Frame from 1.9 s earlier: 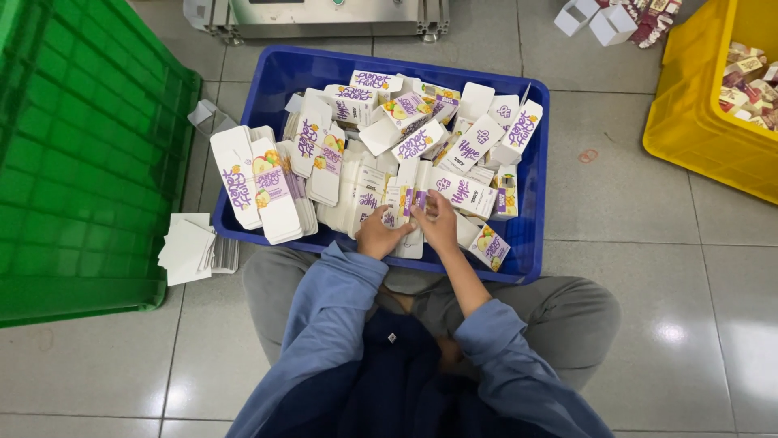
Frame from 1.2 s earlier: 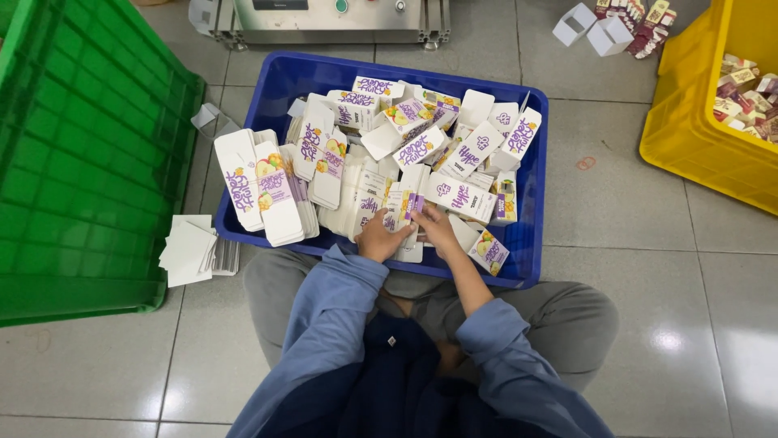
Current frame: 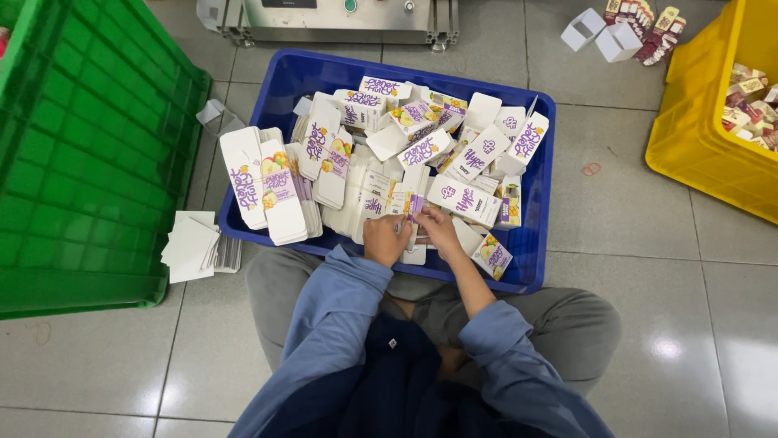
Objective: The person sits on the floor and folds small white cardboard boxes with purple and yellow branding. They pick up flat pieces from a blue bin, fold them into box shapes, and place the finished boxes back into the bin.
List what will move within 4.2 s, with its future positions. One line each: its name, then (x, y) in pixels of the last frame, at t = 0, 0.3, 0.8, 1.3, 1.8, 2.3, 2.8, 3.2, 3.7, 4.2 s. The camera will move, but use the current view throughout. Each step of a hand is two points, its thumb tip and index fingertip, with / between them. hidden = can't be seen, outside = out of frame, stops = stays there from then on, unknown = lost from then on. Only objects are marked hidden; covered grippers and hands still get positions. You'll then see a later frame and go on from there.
white Hype carton with purple and yellow print: (408, 204) (408, 203) (409, 211) (418, 216) (421, 225) (432, 236) (433, 242) (435, 246) (439, 265) (437, 277)
left hand: (407, 222)/(404, 216) (408, 224)/(401, 212) (376, 219)/(372, 210) (435, 236)/(395, 199) (437, 255)/(416, 218) (444, 246)/(421, 245) (432, 243)/(407, 211) (428, 247)/(420, 215) (436, 267)/(429, 215) (437, 271)/(433, 242)
right hand: (414, 214)/(416, 212) (411, 216)/(414, 212) (423, 214)/(430, 201) (435, 241)/(433, 230) (482, 245)/(483, 220) (455, 239)/(456, 235) (449, 245)/(455, 237) (450, 251)/(468, 218) (448, 268)/(458, 231) (451, 265)/(481, 225)

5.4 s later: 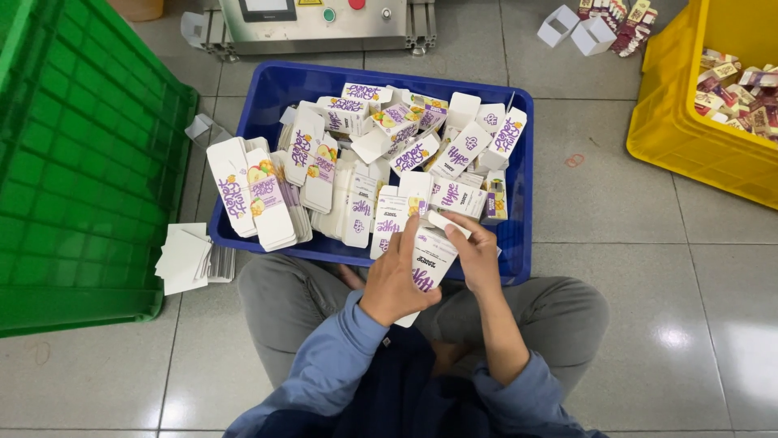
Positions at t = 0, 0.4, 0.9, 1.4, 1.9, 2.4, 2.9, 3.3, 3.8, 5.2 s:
white Hype carton with purple and yellow print: (425, 262) (427, 262) (427, 263) (428, 272) (420, 262) (458, 152) (462, 167) stops
white Hype carton with purple and yellow print: (397, 212) (397, 212) (397, 212) (397, 212) (397, 212) (397, 212) (401, 208) (401, 199) (388, 200) (379, 221)
left hand: (433, 288)/(413, 214) (432, 289)/(413, 214) (435, 289)/(411, 212) (440, 300)/(422, 220) (435, 286)/(401, 212) (378, 224)/(366, 209) (395, 225)/(378, 211) (406, 216)/(381, 200) (400, 212)/(389, 201) (435, 234)/(416, 229)
right hand: (445, 230)/(442, 217) (444, 234)/(436, 220) (432, 250)/(432, 224) (432, 256)/(431, 230) (437, 248)/(438, 230) (497, 169)/(493, 168) (426, 222)/(429, 212) (427, 213)/(433, 206) (425, 212)/(430, 203) (443, 229)/(451, 206)

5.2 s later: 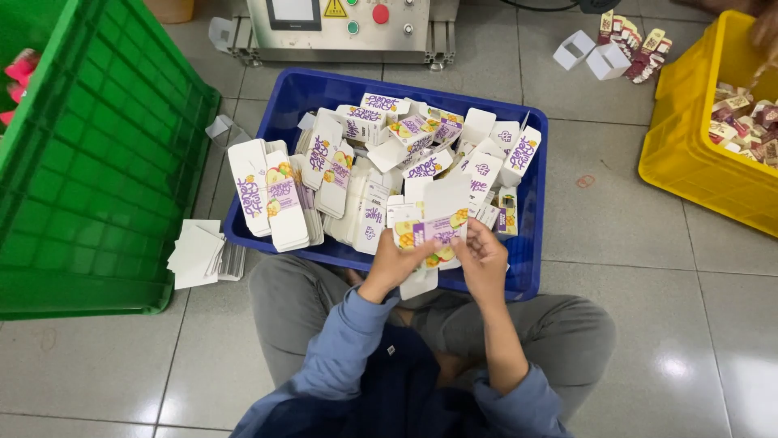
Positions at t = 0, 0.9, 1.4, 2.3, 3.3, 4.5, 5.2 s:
white Hype carton with purple and yellow print: (432, 231) (449, 260) (456, 280) (451, 277) (461, 264) stops
left hand: (447, 247)/(428, 240) (441, 257)/(425, 212) (456, 289)/(447, 243) (455, 282)/(435, 226) (447, 300)/(454, 231) stops
right hand: (454, 242)/(463, 220) (471, 249)/(486, 219) (476, 269)/(470, 245) (476, 251)/(481, 242) (481, 244)/(480, 232) (482, 246)/(477, 229) (490, 254)/(474, 229)

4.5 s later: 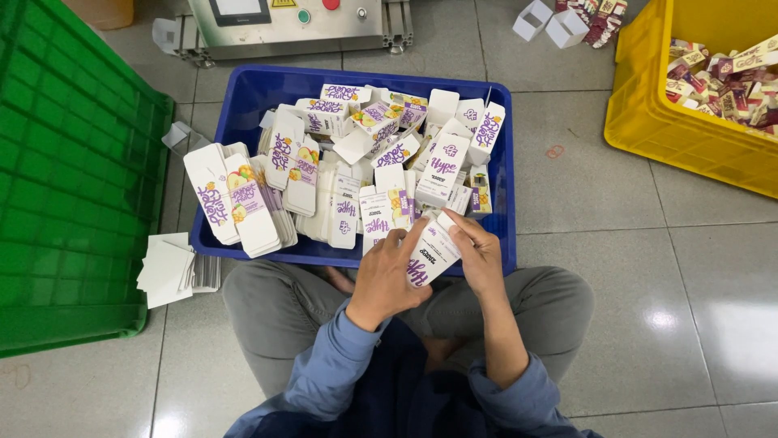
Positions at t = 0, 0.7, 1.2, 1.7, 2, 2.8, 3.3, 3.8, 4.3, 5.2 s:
white Hype carton with purple and yellow print: (430, 253) (425, 251) (420, 250) (418, 255) (416, 257) (414, 251) (412, 271) (454, 113) (434, 126) (434, 126)
white Hype carton with purple and yellow print: (384, 211) (384, 211) (384, 211) (384, 211) (384, 211) (384, 211) (384, 211) (384, 211) (383, 208) (386, 234)
left hand: (424, 285)/(426, 217) (425, 285)/(421, 215) (423, 287)/(415, 216) (437, 279)/(417, 216) (438, 276)/(417, 219) (439, 265)/(411, 211) (430, 286)/(410, 222) (384, 236)/(373, 219) (389, 246)/(368, 230) (380, 241)/(388, 232)
right hand: (452, 230)/(446, 214) (458, 238)/(441, 214) (445, 244)/(438, 215) (425, 255)/(430, 226) (422, 255)/(422, 232) (420, 249)/(427, 234) (423, 266)/(429, 229) (487, 126)/(495, 130) (397, 226)/(411, 202) (415, 233)/(417, 226)

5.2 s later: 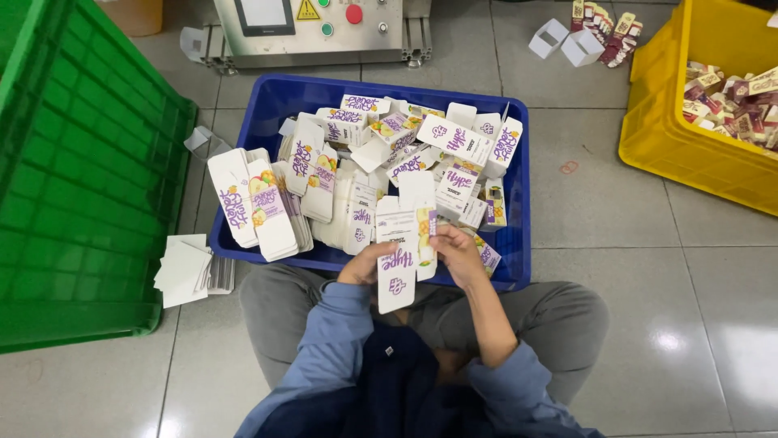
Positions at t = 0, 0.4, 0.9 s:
white Hype carton with purple and yellow print: (405, 241) (400, 253) (419, 250)
left hand: (394, 247)/(401, 238) (394, 255)/(423, 239) (431, 245)/(420, 236)
right hand: (429, 240)/(431, 234) (429, 244)/(442, 231) (444, 239)/(453, 205)

